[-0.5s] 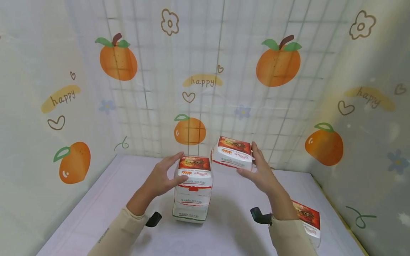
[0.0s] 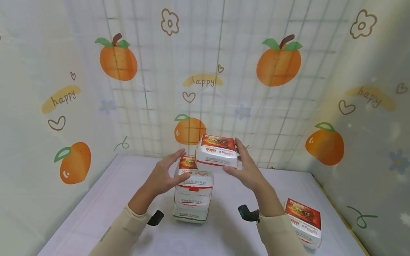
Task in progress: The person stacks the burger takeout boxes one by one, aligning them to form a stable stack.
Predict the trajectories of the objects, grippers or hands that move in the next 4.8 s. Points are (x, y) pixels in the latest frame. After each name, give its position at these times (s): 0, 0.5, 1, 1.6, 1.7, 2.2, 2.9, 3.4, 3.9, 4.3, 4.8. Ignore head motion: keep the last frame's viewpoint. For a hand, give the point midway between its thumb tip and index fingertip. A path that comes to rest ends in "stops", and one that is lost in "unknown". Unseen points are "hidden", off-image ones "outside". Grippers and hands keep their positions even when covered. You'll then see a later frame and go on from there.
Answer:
white burger box with red lid: (217, 154) (207, 154) (202, 153) (198, 153) (197, 153) (198, 154) (196, 156) stops
left hand: (202, 161) (202, 157) (200, 156) (196, 155) (196, 155) (197, 156) (194, 159) stops
right hand: (240, 150) (231, 150) (227, 151) (224, 152) (224, 152) (226, 152) (224, 154) (223, 155) stops

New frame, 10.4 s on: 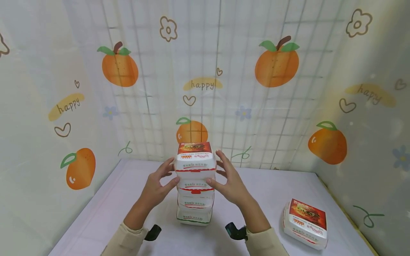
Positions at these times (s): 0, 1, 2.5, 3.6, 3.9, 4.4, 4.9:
white burger box with red lid: (306, 224) (306, 224) (306, 224) (304, 222) (290, 217) (274, 211) (273, 210)
right hand: (223, 163) (244, 169) (298, 201) (309, 215) (294, 209) (284, 205) (289, 210)

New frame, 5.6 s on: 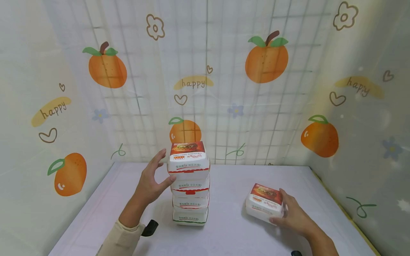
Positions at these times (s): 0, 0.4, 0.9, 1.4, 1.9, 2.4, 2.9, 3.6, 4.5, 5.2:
white burger box with red lid: (265, 203) (265, 196) (263, 184) (253, 168) (242, 156) (236, 142) (226, 137) (204, 138) (194, 138) (192, 140)
left hand: (186, 161) (188, 159) (189, 159) (191, 157) (192, 155) (194, 154) (195, 153) (195, 146) (191, 141) (189, 143)
right hand: (284, 200) (285, 194) (284, 183) (275, 168) (265, 156) (259, 142) (249, 135) (229, 134) (220, 135) (217, 136)

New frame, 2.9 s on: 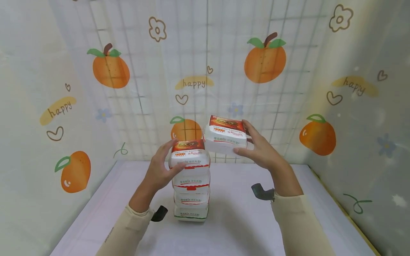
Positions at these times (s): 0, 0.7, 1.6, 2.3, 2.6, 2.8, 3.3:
white burger box with red lid: (226, 134) (205, 135) (195, 136) (193, 137) stops
left hand: (195, 150) (196, 143) (192, 139) (190, 141) stops
right hand: (248, 133) (228, 132) (220, 133) (217, 134) stops

